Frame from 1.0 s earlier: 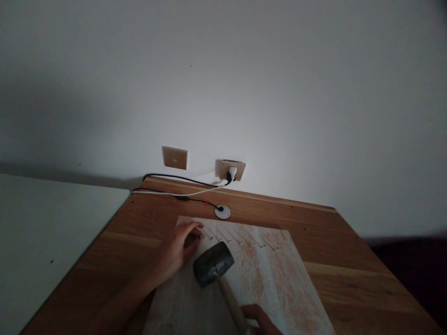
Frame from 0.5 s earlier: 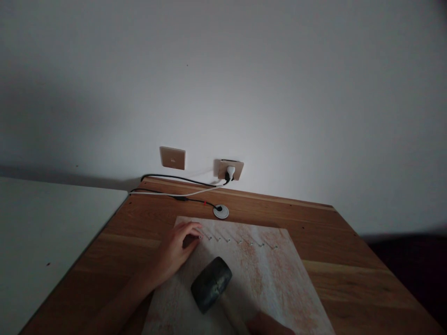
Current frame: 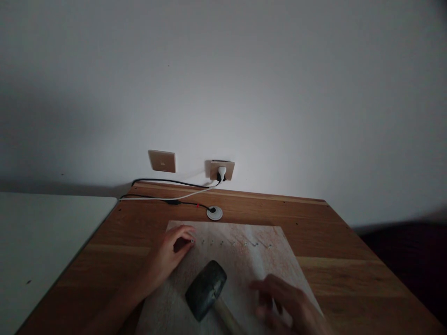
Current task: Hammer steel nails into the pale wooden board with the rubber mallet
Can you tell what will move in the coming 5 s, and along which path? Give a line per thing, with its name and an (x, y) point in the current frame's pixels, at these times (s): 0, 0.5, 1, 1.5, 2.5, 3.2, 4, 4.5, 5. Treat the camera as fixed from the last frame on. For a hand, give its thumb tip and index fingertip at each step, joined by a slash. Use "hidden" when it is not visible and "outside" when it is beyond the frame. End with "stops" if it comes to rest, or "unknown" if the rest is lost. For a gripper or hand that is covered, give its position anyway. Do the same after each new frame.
left hand: (189, 242)/(195, 237) (190, 252)/(195, 253) (198, 246)/(206, 241) (198, 241)/(207, 241) (205, 246)/(210, 246) (211, 242)/(217, 246) (215, 244)/(215, 249) (217, 242)/(225, 247) (220, 242)/(221, 246)
right hand: (259, 287)/(249, 278) (256, 247)/(250, 240) (257, 244)/(253, 248) (257, 241)/(252, 239) (260, 243)/(252, 246) (249, 250)/(239, 243) (251, 245)/(239, 242) (244, 258)/(235, 254) (234, 243)/(226, 247)

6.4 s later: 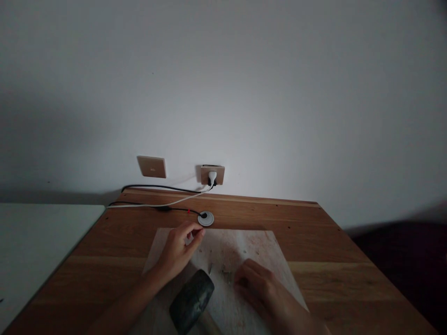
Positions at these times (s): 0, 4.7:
pale wooden board: (221, 287) (124, 326)
left hand: (202, 231)/(203, 236) outside
right hand: (241, 279)/(238, 288) (228, 322)/(220, 292)

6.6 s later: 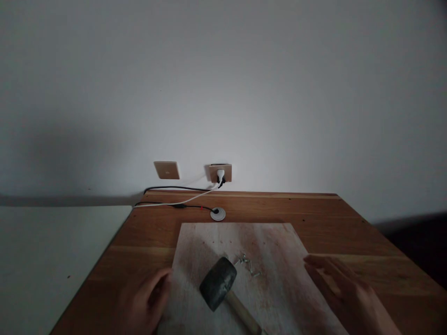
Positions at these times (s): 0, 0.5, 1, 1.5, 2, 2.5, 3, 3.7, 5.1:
rubber mallet: (228, 295) (228, 295) (236, 285) (243, 275) (273, 233) (267, 239) (268, 236) (268, 236) (298, 235)
pale wooden board: (242, 282) (241, 270) stops
left hand: (168, 276)/(174, 275) (200, 251)/(207, 254) (201, 255)/(208, 259) (202, 256)/(210, 255) (210, 267)/(218, 270) (213, 268)/(218, 273) (210, 270)/(216, 277) (193, 244)/(200, 245) (257, 230)/(261, 232)
right hand: (312, 269)/(305, 267) (250, 285)/(255, 302) unknown

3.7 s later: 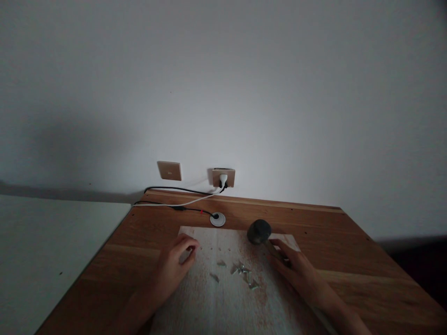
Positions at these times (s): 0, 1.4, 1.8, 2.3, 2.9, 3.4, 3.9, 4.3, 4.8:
rubber mallet: (270, 248) (302, 249) (300, 248) (285, 249) (289, 246) (290, 247) (289, 248) (300, 254) (295, 264)
left hand: (191, 249)/(199, 250) (258, 240)/(263, 242) (236, 227)/(238, 231) (234, 229)/(237, 233) (261, 247)/(268, 250) (262, 248)/(268, 250) (260, 249)/(265, 253) (262, 252)/(269, 241) (262, 252)/(270, 241)
right hand: (268, 253)/(261, 246) (300, 256)/(291, 248) (295, 252)/(289, 255) (280, 251)/(275, 251) (283, 249)/(289, 264) (283, 250)/(286, 263) (283, 251)/(279, 256) (299, 261)/(290, 255) (292, 273)/(282, 269)

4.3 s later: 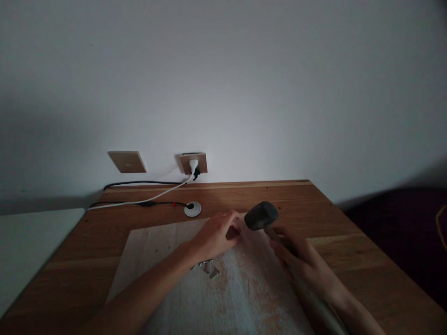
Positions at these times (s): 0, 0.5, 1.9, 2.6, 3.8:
rubber mallet: (272, 234) (266, 246) stops
right hand: (271, 241)/(263, 235) (264, 255)/(256, 251) (263, 255)/(254, 247) stops

